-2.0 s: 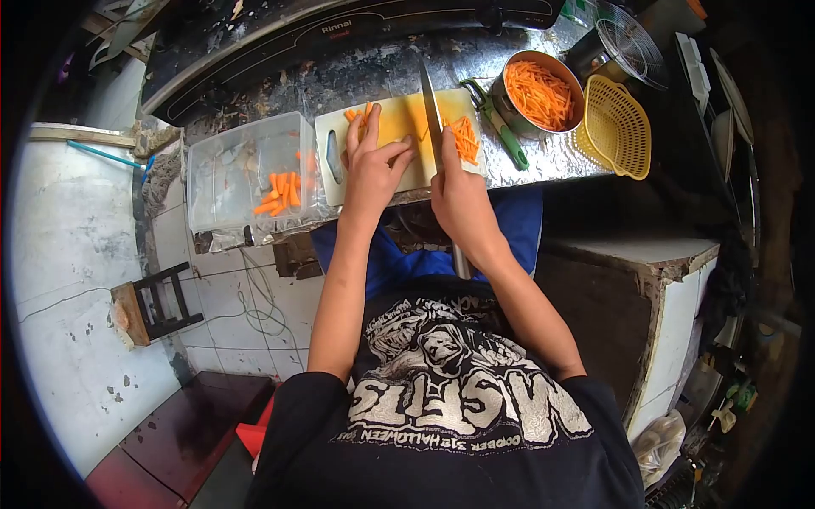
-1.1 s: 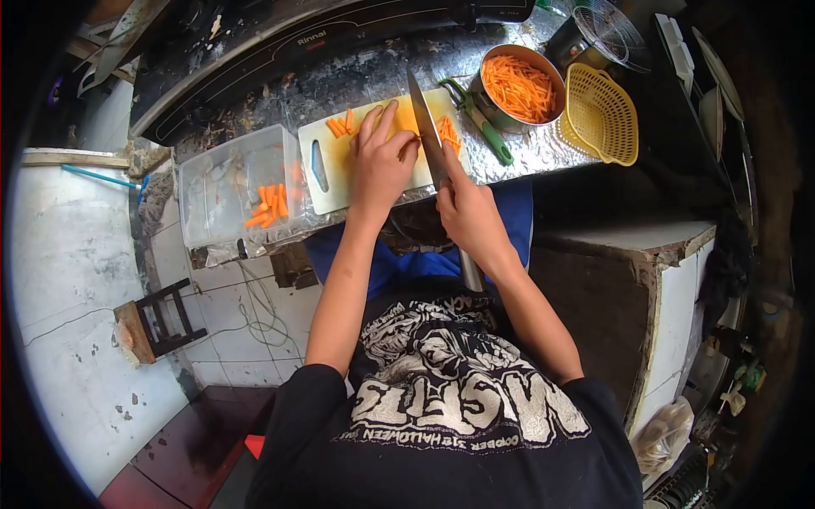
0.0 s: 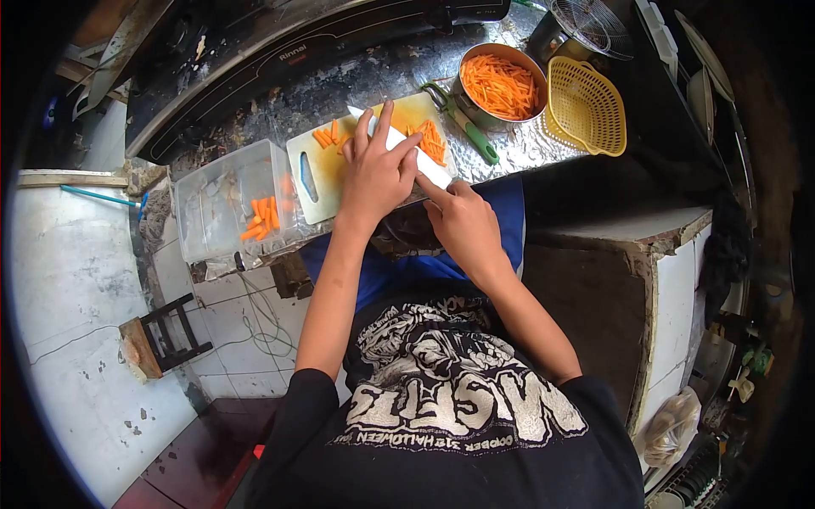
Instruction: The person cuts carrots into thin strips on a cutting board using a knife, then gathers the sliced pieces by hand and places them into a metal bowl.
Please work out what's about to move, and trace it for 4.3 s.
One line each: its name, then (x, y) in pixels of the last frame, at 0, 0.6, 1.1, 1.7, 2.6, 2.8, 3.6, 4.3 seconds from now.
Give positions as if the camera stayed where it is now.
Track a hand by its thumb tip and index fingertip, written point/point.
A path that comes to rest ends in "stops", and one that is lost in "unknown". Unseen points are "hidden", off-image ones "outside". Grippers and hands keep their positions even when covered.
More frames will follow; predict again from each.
long steel kitchen knife: (423, 164) (412, 149) (428, 143) (431, 143) (399, 157) (400, 157) (381, 149) (377, 145)
flat carrot slice: hidden hidden (334, 139) (348, 144) (370, 152) stops
left hand: (410, 154)/(419, 138) (357, 141)/(358, 120) (341, 140)/(333, 128) (337, 135)/(336, 126) (375, 159)/(370, 148) (378, 156)/(374, 147) (373, 158)/(369, 151) (372, 157)/(368, 151)
right hand: (434, 205)/(419, 175) (426, 202)/(426, 159) (441, 194)/(441, 153) (441, 193)/(444, 155) (411, 213)/(413, 167) (413, 213)/(417, 164) (393, 211)/(399, 160) (387, 201)/(397, 148)

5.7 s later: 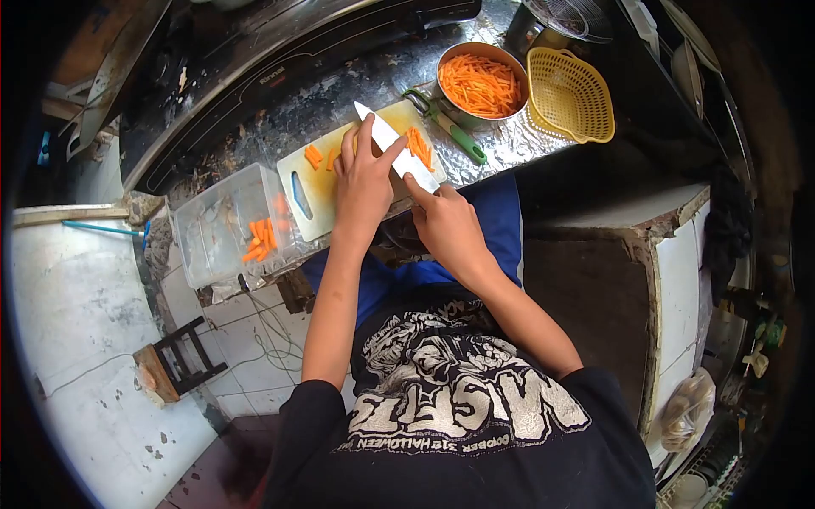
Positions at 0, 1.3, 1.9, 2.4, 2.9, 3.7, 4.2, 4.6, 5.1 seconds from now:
long steel kitchen knife: (407, 163) (407, 152) (385, 166) (369, 165) (368, 149) (360, 154) (377, 161) (383, 174) (367, 183)
flat carrot slice: (317, 154) (317, 154) (362, 166) (367, 163) (366, 164) (363, 166) hidden hidden hidden
left hand: (380, 169)/(404, 139) (344, 185)/(335, 175) (362, 170)/(356, 163) (360, 176)/(358, 166) (360, 173)/(357, 164) (359, 174)/(358, 165) (341, 175)/(347, 154) (366, 184)/(382, 156) (309, 173)/(299, 147)
right hand: (418, 211)/(408, 175) (424, 199)/(423, 165) (403, 214)/(404, 170) (388, 222)/(391, 173) (381, 200)/(387, 151) (378, 203)/(376, 159) (399, 212)/(391, 171) (401, 221)/(386, 187) (388, 220)/(384, 189)

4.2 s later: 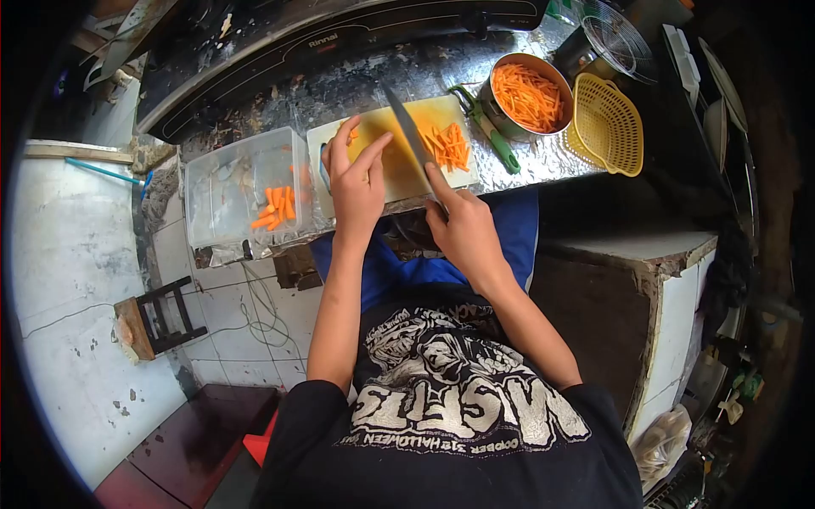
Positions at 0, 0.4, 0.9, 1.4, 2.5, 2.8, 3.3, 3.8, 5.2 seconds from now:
long steel kitchen knife: (420, 150) (422, 164) (405, 170) (485, 157) (403, 159) (395, 154) (396, 148) (388, 143) (416, 168)
flat carrot slice: (352, 125) (352, 125) (352, 125) (353, 129) (394, 151) (390, 154) (393, 150) (389, 149) hidden
left hand: (379, 157)/(390, 137) (401, 171)/(423, 146) (342, 148)/(337, 119) (356, 138)/(346, 116) (386, 163)/(382, 154) (385, 164)/(382, 155) (388, 162)/(384, 152) (384, 162)/(384, 157) (402, 172)/(427, 149)
right hand: (432, 205)/(432, 163) (430, 215)/(422, 178) (420, 211)/(421, 179) (494, 191)/(493, 158) (416, 220)/(421, 171) (410, 216)/(415, 164) (412, 203)/(412, 159) (400, 203)/(408, 156) (425, 220)/(415, 180)

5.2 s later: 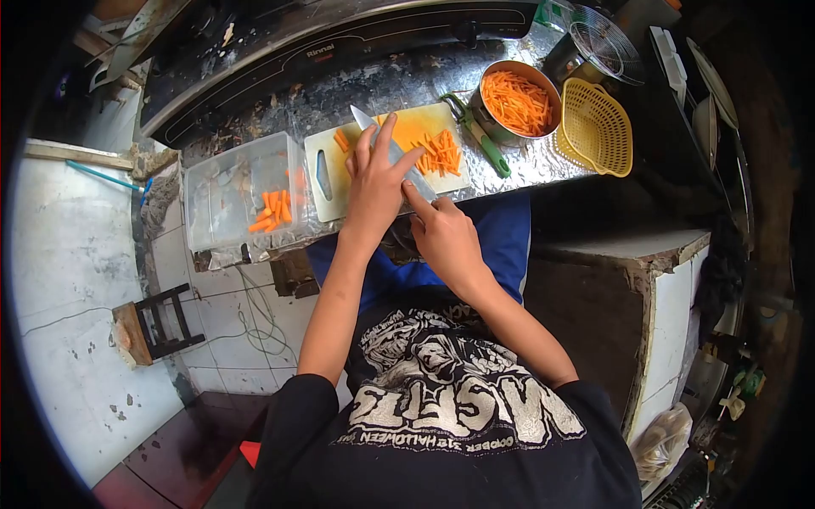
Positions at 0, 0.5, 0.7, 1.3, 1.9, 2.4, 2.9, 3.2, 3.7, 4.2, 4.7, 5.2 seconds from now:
long steel kitchen knife: (409, 172) (460, 139) (469, 142) (468, 146) (464, 147) (459, 147) (465, 147) (465, 148) (459, 148) (416, 158) (411, 162) (410, 162)
flat carrot slice: (344, 140) (344, 140) (344, 140) (344, 140) (345, 140) (344, 141) (343, 143) (340, 138) (384, 149) (398, 151) stops
left hand: (396, 177)/(419, 154) (402, 160)/(381, 134) (425, 172)/(409, 146) (429, 175)/(424, 149) (350, 142)/(340, 126) (377, 150)/(373, 131) (423, 178)/(431, 163) (338, 160)/(351, 141) (384, 158)/(383, 149) (399, 161)/(397, 144) (398, 159)/(394, 151) (397, 163)/(394, 152)
right hand: (418, 222)/(408, 184) (457, 190)/(467, 152) (466, 191)/(477, 155) (468, 193)/(478, 158) (466, 194)/(475, 160) (462, 196)/(471, 162) (465, 196)/(474, 164) (465, 193)/(474, 162) (461, 196)/(468, 162) (426, 215)/(435, 167) (433, 216)/(430, 172) (432, 220)/(425, 172)

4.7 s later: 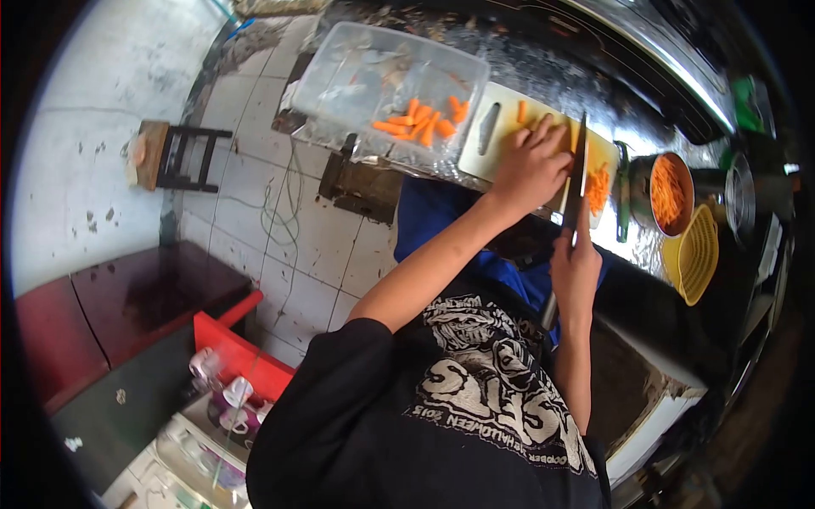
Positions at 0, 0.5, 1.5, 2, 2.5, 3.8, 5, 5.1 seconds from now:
long steel kitchen knife: (577, 181) (580, 182) (585, 166) (579, 158) (600, 185) (577, 192) stops
flat carrot slice: (521, 112) (521, 112) (521, 112) (521, 112) (521, 112) (522, 112) (559, 168) (558, 167)
left hand: (565, 169)/(566, 158) (562, 171)/(565, 160) (564, 168)/(567, 157) (559, 167)/(563, 160) (566, 180)/(573, 170) (521, 119)/(537, 91) (555, 174)/(560, 162) (555, 174)/(559, 162)
right hand: (563, 239)/(585, 201) (563, 242)/(586, 199) (567, 219)/(596, 184) (561, 211)/(587, 174) (577, 237)/(603, 202) (562, 248)/(582, 216) (560, 240)/(587, 209) (559, 240)/(587, 207)

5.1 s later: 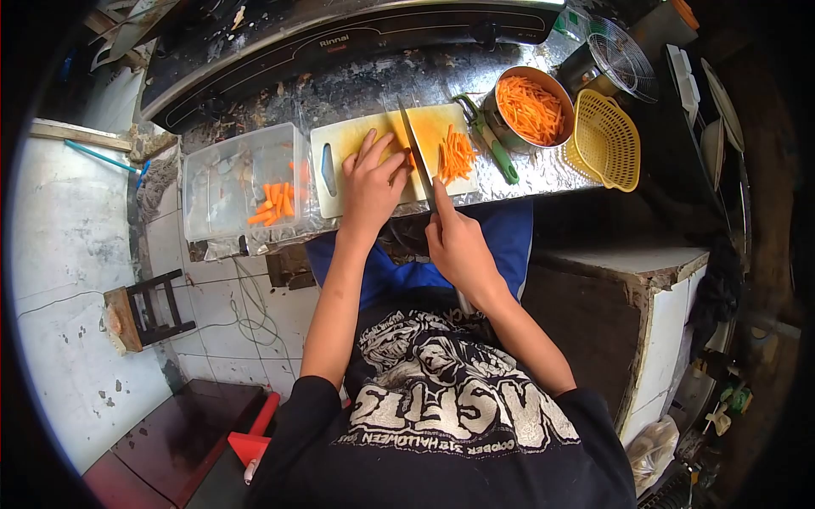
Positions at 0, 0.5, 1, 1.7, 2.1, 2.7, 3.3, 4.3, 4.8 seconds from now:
long steel kitchen knife: (420, 168) (415, 168) (424, 150) (414, 161) (411, 156) (427, 155) (426, 170) (425, 173) (544, 110)
left hand: (402, 170)/(401, 156) (402, 171)/(401, 160) (407, 169)/(404, 155) (402, 170)/(401, 162) (400, 170)/(401, 164) (395, 162)/(394, 154) (400, 167)/(430, 142) (391, 164)/(417, 126) (425, 176)/(422, 155)
right hand: (430, 226)/(440, 180) (417, 233)/(433, 185) (427, 207)/(442, 161) (423, 222)/(432, 176) (412, 215)/(427, 168) (439, 214)/(441, 171) (439, 225)/(431, 189) (444, 225)/(433, 191) (543, 171)/(554, 132)

